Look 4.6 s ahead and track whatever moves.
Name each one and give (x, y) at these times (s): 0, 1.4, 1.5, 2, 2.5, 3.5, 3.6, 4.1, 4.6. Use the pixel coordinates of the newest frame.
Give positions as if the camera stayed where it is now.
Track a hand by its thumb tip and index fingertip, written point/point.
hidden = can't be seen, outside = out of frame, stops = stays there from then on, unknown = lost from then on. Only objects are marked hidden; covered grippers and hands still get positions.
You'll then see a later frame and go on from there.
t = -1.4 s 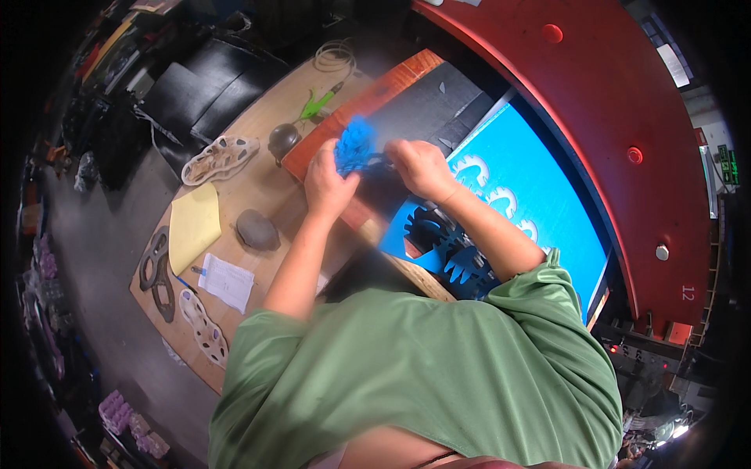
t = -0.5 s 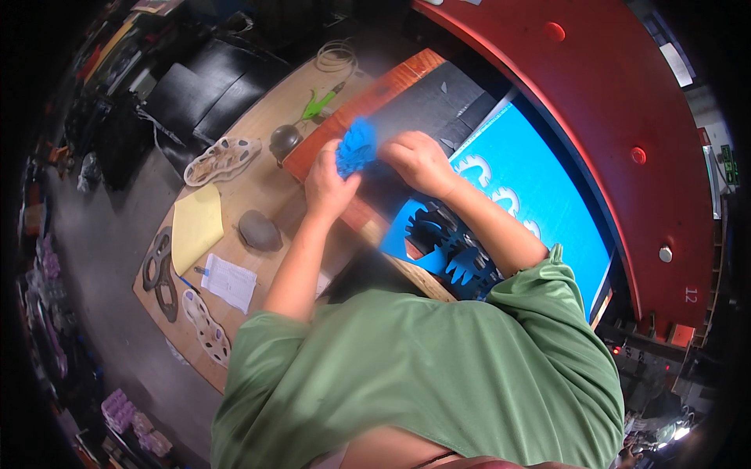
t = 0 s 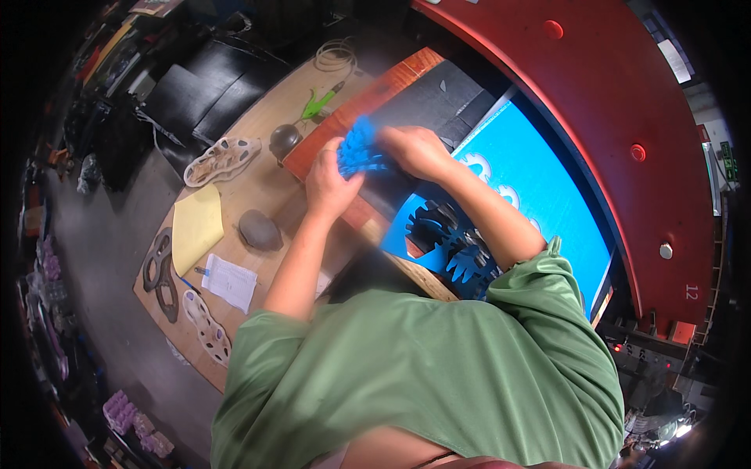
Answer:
stack of blue cut-out pieces: (359, 147) (370, 135) (362, 134) (393, 154) stops
large blue sheet with cut-outs: (519, 203) (519, 203) (519, 203) (517, 217) (524, 218) (502, 232) (504, 231) (500, 235) (506, 248)
oval metal cutting die: hidden hidden hidden (595, 329) (595, 329) (595, 329) (595, 329) (595, 329) (616, 330)
left hand: (360, 169)/(340, 138) (350, 137)/(329, 127) (352, 136)/(327, 121) (458, 182)/(451, 164) (496, 159)/(489, 142) (460, 146)/(452, 147) (461, 142)/(454, 143) (463, 181)/(443, 167) (471, 199)/(455, 189)
right hand: (387, 150)/(381, 142) (403, 153)/(411, 118) (447, 183)/(455, 152) (592, 316)/(591, 323) (609, 317)/(623, 319) (590, 326)/(591, 328) (591, 325)/(591, 327) (587, 328)/(607, 319) (608, 325)/(626, 323)

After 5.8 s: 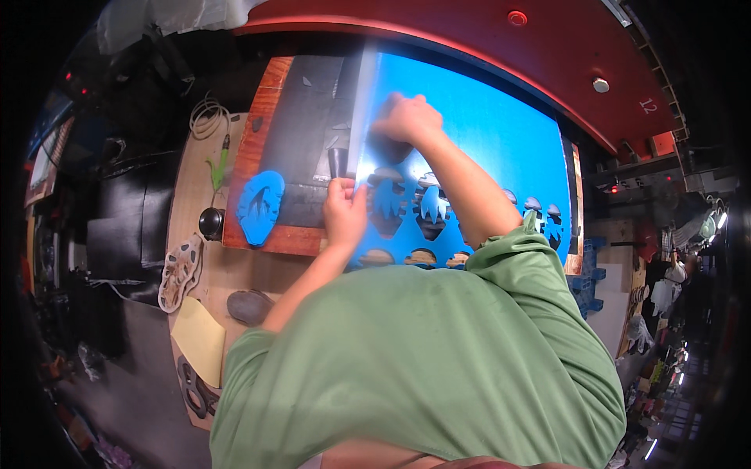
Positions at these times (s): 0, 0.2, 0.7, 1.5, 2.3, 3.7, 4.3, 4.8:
large blue sheet with cut-outs: (460, 170) (460, 171) (459, 171) (456, 179) (461, 152) (445, 183) (402, 157) (402, 157)
oval metal cutting die: (391, 134) (392, 134) (394, 135) (409, 129) (409, 129) (409, 129) (351, 102) (370, 112)
wood-edged sliding press table: (425, 158) (425, 158) (425, 158) (425, 162) (444, 134) (417, 163) (378, 146) (378, 146)
left hand: (364, 186)/(354, 185) (364, 187)/(355, 187) (362, 186)/(352, 185) (365, 224)/(351, 209) (344, 179)/(335, 172) (351, 197)/(333, 186) (322, 157)/(319, 140) (317, 161)/(311, 145)
right hand: (377, 128)/(395, 103) (377, 129)/(397, 104) (383, 127)/(403, 105) (459, 244)/(470, 228) (621, 157)/(615, 155) (432, 156)/(443, 141) (342, 105)/(355, 89) (370, 101)/(370, 92)

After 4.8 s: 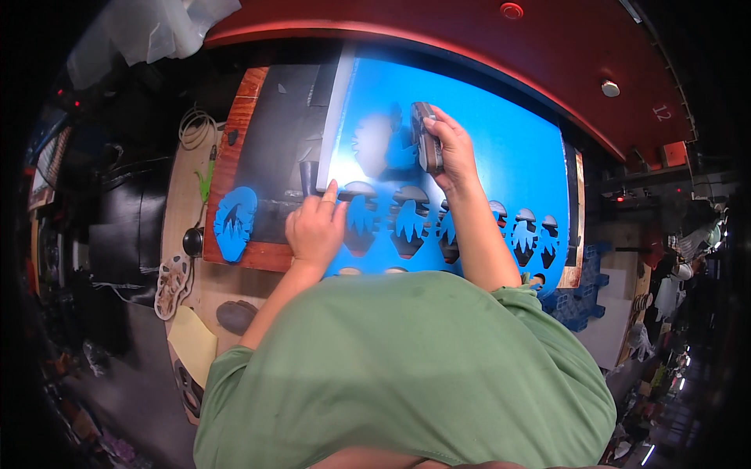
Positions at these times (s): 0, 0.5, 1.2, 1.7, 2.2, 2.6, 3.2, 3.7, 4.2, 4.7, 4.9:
large blue sheet with cut-outs: (444, 188) (444, 188) (444, 188) (444, 188) (444, 188) (497, 241) (515, 238) (524, 250) (534, 241) (500, 234) (500, 234)
oval metal cutting die: (426, 138) (416, 145) (427, 136) (420, 139) (448, 138) (448, 138) (448, 138) (448, 138) (448, 138) (456, 160) (495, 163)
blue toothed cut-out piece: (401, 143) (379, 139) (302, 141) (285, 140) (296, 171) stops
wood-edged sliding press table: (411, 174) (411, 174) (411, 174) (411, 174) (411, 174) (477, 213) (495, 200) (509, 216) (511, 218) (482, 226) (482, 226)
left hand: (344, 207)/(334, 183) (389, 154)/(382, 147) (284, 147)/(282, 144) (279, 152)/(268, 144) (330, 229)/(303, 203) (376, 311)/(364, 313) (382, 287)/(370, 293) (379, 282)/(362, 285) (397, 272)/(376, 279) (458, 251)/(459, 222) (460, 255)/(459, 225)
right hand: (425, 121)/(421, 106) (422, 123)/(410, 112) (418, 145)/(430, 118) (415, 147)/(423, 121) (462, 213)/(478, 184) (539, 305)/(553, 296) (625, 265)/(621, 257) (516, 312)/(527, 304) (543, 233)/(548, 210) (473, 179)/(486, 151) (526, 161)/(515, 148)

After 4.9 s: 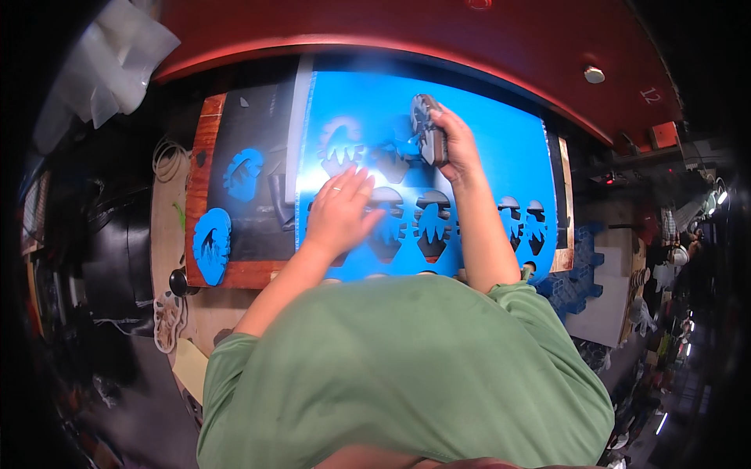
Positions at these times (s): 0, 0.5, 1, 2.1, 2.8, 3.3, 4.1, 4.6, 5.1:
large blue sheet with cut-outs: (420, 188) (420, 188) (420, 188) (470, 214) (464, 208) (471, 220) (461, 206) (457, 191) (457, 191)
oval metal cutting die: (428, 130) (446, 132) (430, 137) hidden hidden hidden (463, 133) (500, 138) (497, 144)
wood-edged sliding press table: (390, 176) (390, 176) (390, 176) (453, 185) (448, 176) (458, 188) (437, 185) (433, 179) (433, 179)
left hand: (378, 211)/(371, 181) (391, 187)/(401, 154) (392, 188)/(392, 170) (313, 262)/(287, 253) (306, 247)/(286, 248) (312, 236)/(288, 241) (380, 209)/(363, 194) (443, 217)/(443, 175) (441, 216)/(442, 175)
right hand: (430, 111)/(423, 104) (459, 113)/(444, 105) (423, 150)/(432, 126) (604, 198)/(597, 195) (649, 201)/(640, 199) (497, 262)/(508, 260) (469, 160)/(489, 137) (505, 119)/(501, 105) (485, 153)/(502, 129)

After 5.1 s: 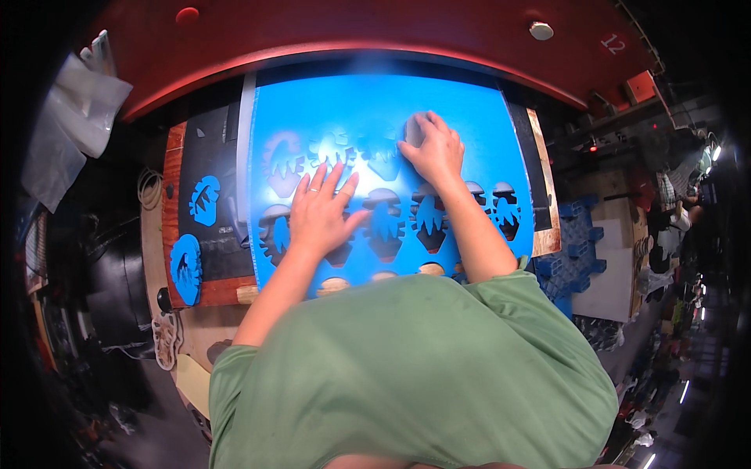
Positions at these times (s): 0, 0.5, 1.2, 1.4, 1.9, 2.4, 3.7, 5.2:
large blue sheet with cut-outs: (383, 188) (383, 188) (385, 191) (383, 191) (392, 177) (409, 171) (382, 177) (394, 170)
oval metal cutting die: (417, 135) (418, 129) (429, 135) (429, 135) hidden hidden (420, 119) (494, 166)
wood-edged sliding press table: (360, 181) (360, 181) (365, 183) (365, 177) (374, 149) (398, 148) (365, 171) (380, 166)
left hand: (362, 212)/(356, 175) (363, 210)/(356, 172) (271, 252)/(244, 233) (266, 254)/(242, 244) (258, 232)/(236, 222) (257, 225)/(238, 217) (263, 262)/(244, 252) (319, 211)/(312, 199)
right hand: (403, 146)/(418, 119) (408, 140)/(417, 117) (432, 229)/(448, 203) (426, 244)/(439, 224) (606, 126)/(598, 125) (467, 233)/(475, 224) (408, 128)/(429, 100) (521, 155)/(492, 137)

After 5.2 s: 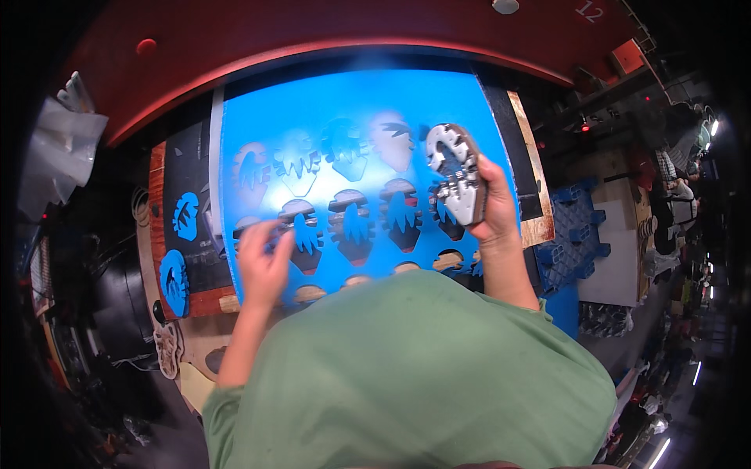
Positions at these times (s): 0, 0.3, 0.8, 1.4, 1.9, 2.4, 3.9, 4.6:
large blue sheet with cut-outs: (358, 190) (358, 190) (358, 190) (358, 190) (364, 192) (355, 197) (365, 207) (367, 196)
oval metal cutting die: (455, 174) (426, 207) (459, 158) (428, 122) (438, 127) (438, 127) (438, 127) (470, 133)
blue toothed cut-out piece: (399, 134) (405, 147) (355, 149) (346, 150) stops
left hand: (286, 236)/(280, 224) (394, 145)/(404, 160) (336, 158)/(346, 166) (235, 229)/(221, 217) (259, 275)/(235, 264) (242, 267)/(210, 263) (243, 264)/(226, 262) unknown
right hand: (481, 160)/(451, 142) (439, 198)/(422, 173) (453, 149)/(461, 128) (419, 134)/(431, 108) (412, 244)/(429, 212) (535, 136)/(529, 137) (459, 197)/(467, 189) (472, 114)/(464, 112)

